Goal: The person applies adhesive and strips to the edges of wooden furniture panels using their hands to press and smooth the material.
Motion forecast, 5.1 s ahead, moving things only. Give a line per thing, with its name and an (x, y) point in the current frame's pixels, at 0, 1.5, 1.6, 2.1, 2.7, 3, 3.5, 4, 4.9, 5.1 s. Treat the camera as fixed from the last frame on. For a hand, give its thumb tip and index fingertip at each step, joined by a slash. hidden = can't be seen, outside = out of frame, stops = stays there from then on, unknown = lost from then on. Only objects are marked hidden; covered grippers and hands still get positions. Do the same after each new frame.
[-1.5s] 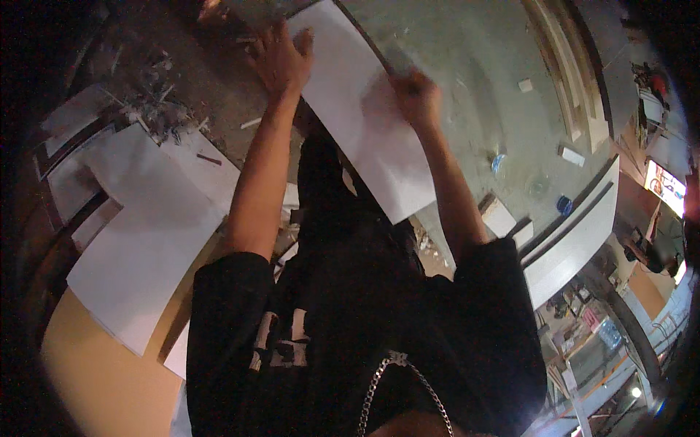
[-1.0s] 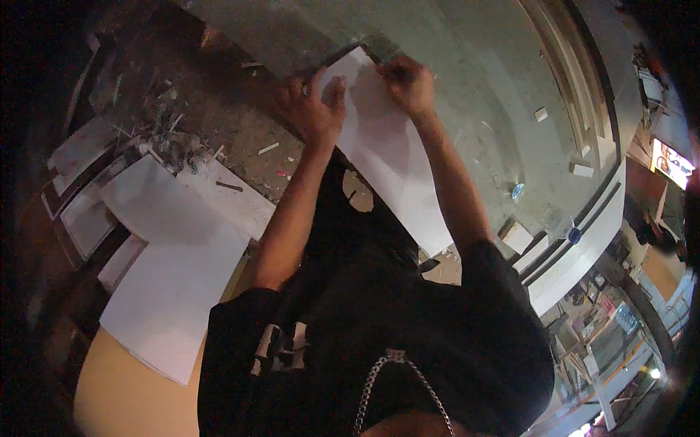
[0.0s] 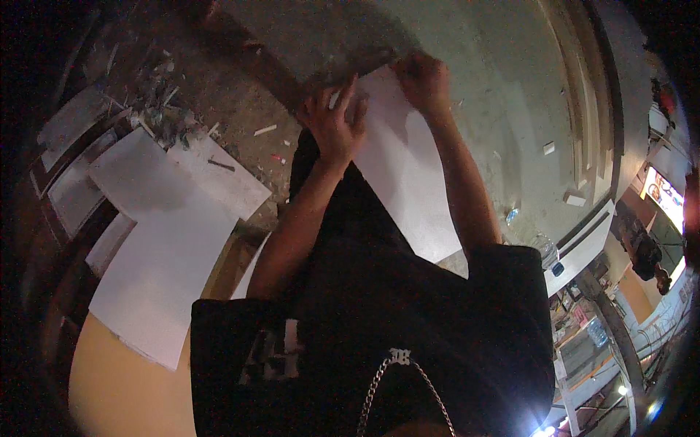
left hand: (366, 100)/(355, 78) (400, 95)/(414, 98) (399, 91)/(413, 92) (376, 59)/(390, 51) (374, 59)/(387, 59) (370, 60)/(388, 65) (373, 56)/(395, 48) (371, 57)/(399, 63) (375, 57)/(389, 52) (374, 55)/(386, 53)
right hand: (389, 67)/(403, 69) (452, 127)/(452, 131) (453, 126)/(452, 133) (450, 124)/(449, 127) stops

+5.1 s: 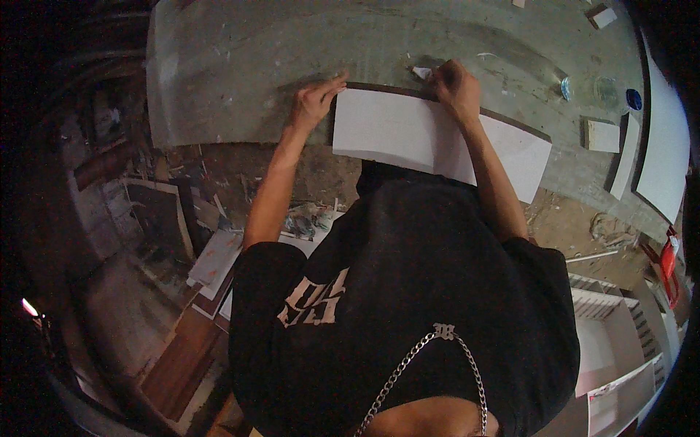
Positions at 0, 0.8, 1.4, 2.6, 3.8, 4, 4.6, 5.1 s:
small white wiping scrap: (422, 72) (425, 73) (410, 92) (395, 85) (354, 77) (354, 75) (353, 81) (362, 80)
left hand: (339, 89)/(344, 79) (341, 92)/(347, 82) (326, 103)/(305, 94) (352, 103)/(338, 93) (347, 100)/(337, 96) (349, 100)/(338, 94) (349, 99)/(336, 92) (345, 99)/(325, 85)
right hand: (435, 70)/(442, 72) (436, 72)/(444, 73) (425, 98)/(424, 95) (400, 91)/(405, 89) (372, 86)/(377, 82) (364, 82)/(370, 77) (361, 83)/(368, 76) (360, 76)/(368, 70)

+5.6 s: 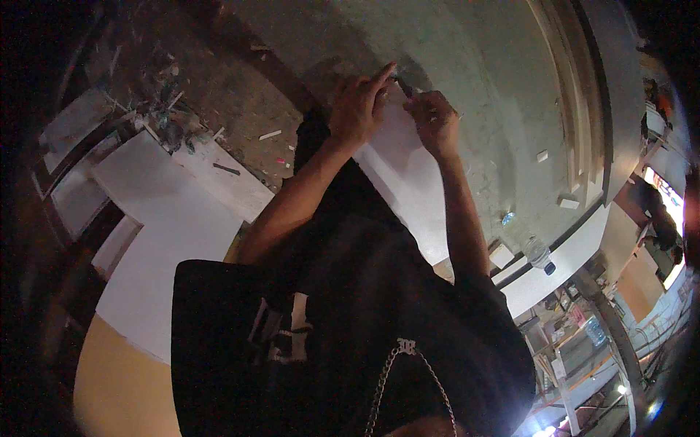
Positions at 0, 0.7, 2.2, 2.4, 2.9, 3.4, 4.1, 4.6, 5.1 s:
small white wiping scrap: (413, 95) (399, 84) (469, 98) (397, 198) (352, 141) (338, 133) (350, 144) (347, 138) (296, 156)
left hand: (385, 95)/(392, 65) (382, 95)/(384, 65) (391, 106)/(413, 83) (384, 106)/(398, 96) (405, 129)/(438, 131) (415, 140)/(444, 143) (410, 143)/(439, 148) (410, 140)/(438, 146) (357, 144)/(372, 167)
right hand: (413, 104)/(417, 102) (397, 84)/(408, 86) (482, 106)/(477, 103) (409, 201)/(404, 198) (357, 151)/(355, 155) (345, 144)/(340, 149) (356, 159)/(345, 157) (352, 151)/(342, 150) (299, 167)/(294, 164)

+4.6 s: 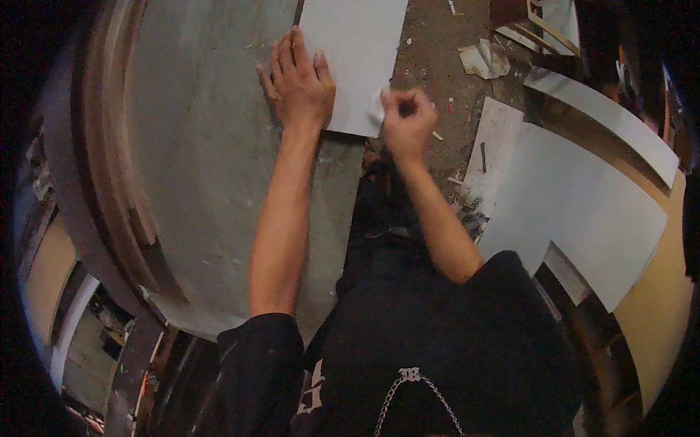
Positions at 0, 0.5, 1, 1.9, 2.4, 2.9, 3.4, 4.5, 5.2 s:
small white wiping scrap: (377, 107) (432, 126) (435, 139) (374, 126) (370, 126) (369, 130) (369, 129) hidden hidden
left hand: (322, 56)/(298, 31) (374, 98)/(382, 69) (366, 84)/(382, 60) (373, 75)/(367, 50) (372, 80)/(389, 57) (357, 43)/(347, 37) (374, 85)/(375, 43) (433, 134)/(452, 89) (400, 18)/outside
right hand: (385, 92)/(392, 101) (441, 117)/(441, 122) (444, 130)/(444, 135) (375, 112)/(369, 110) (372, 112)/(365, 115) (368, 115)/(364, 117) (370, 114)/(364, 117) (373, 119)/(373, 114) (363, 113)/(360, 112)

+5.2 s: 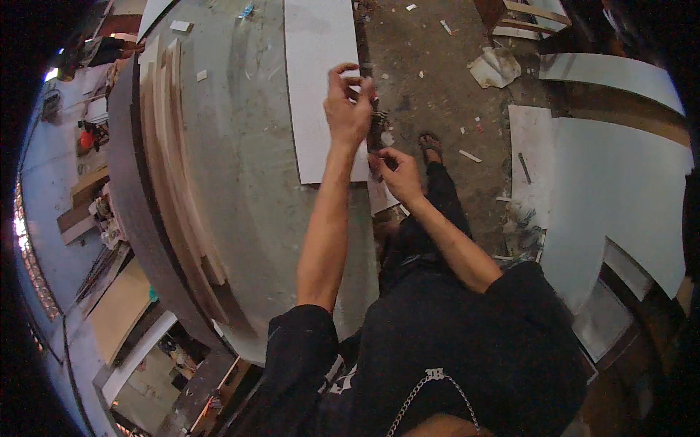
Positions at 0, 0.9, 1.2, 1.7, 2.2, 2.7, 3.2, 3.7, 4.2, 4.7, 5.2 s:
long white laminated panel with dark edge: (320, 68) (320, 68) (320, 68) (320, 68) (320, 68) (320, 68) (320, 68) (320, 68) (320, 68) outside outside
small white wiping scrap: hidden (383, 173) (385, 177) (387, 132) (382, 92) (384, 164) (371, 49) (369, 60) outside hidden hidden
left hand: (362, 77)/(350, 64) (321, 99)/(290, 95) (318, 96)/(285, 92) (327, 95)/(294, 90) (328, 95)/(293, 88) (325, 104)/(293, 98) (324, 113)/(294, 103) (328, 128)/(303, 114) (350, 111)/(311, 101) (339, 157)/(327, 183) outside
right hand: (371, 159)/(371, 159) (381, 161)/(392, 165) (382, 158)/(393, 162) (387, 127)/(396, 132) (376, 79)/(387, 85) (382, 147)/(395, 155) (369, 37)/(380, 44) (367, 46)/(379, 54) outside outside unknown

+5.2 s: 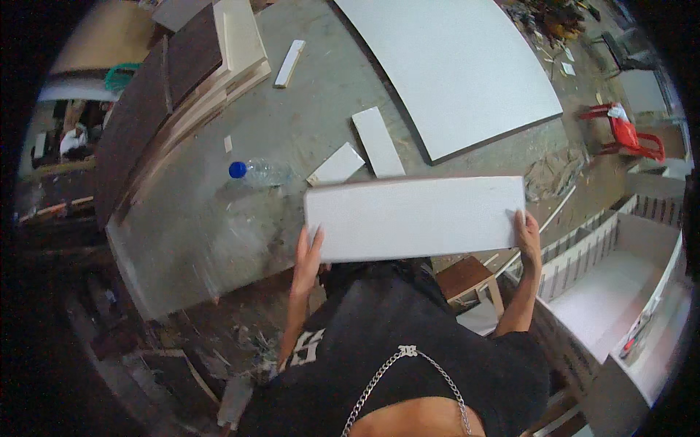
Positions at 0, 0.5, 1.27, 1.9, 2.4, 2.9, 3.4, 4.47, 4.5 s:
long white laminated panel with dark edge: (416, 216) (447, 64) (438, 42) stops
wide dark brown wooden panel: (131, 126) (131, 126) (131, 126) (133, 145) (141, 191) (159, 246) (214, 268) (210, 277) (210, 274)
left hand: (320, 231)/(323, 226) (380, 54)/(350, 53) (212, 225)/(219, 218) (126, 173)/(133, 174) (144, 246)/(145, 242) (191, 314)/(190, 306) (226, 320)/(226, 312) (179, 293)/(187, 301) (179, 291)/(186, 301)
right hand: (515, 210)/(509, 211) (499, 127)/(497, 121) (385, 109)/(390, 105) (301, 207)/(304, 200) (214, 113)/(221, 118) (218, 191)/(231, 197) (291, 236)/(302, 236) (281, 316)/(285, 302) (282, 319)/(286, 305)

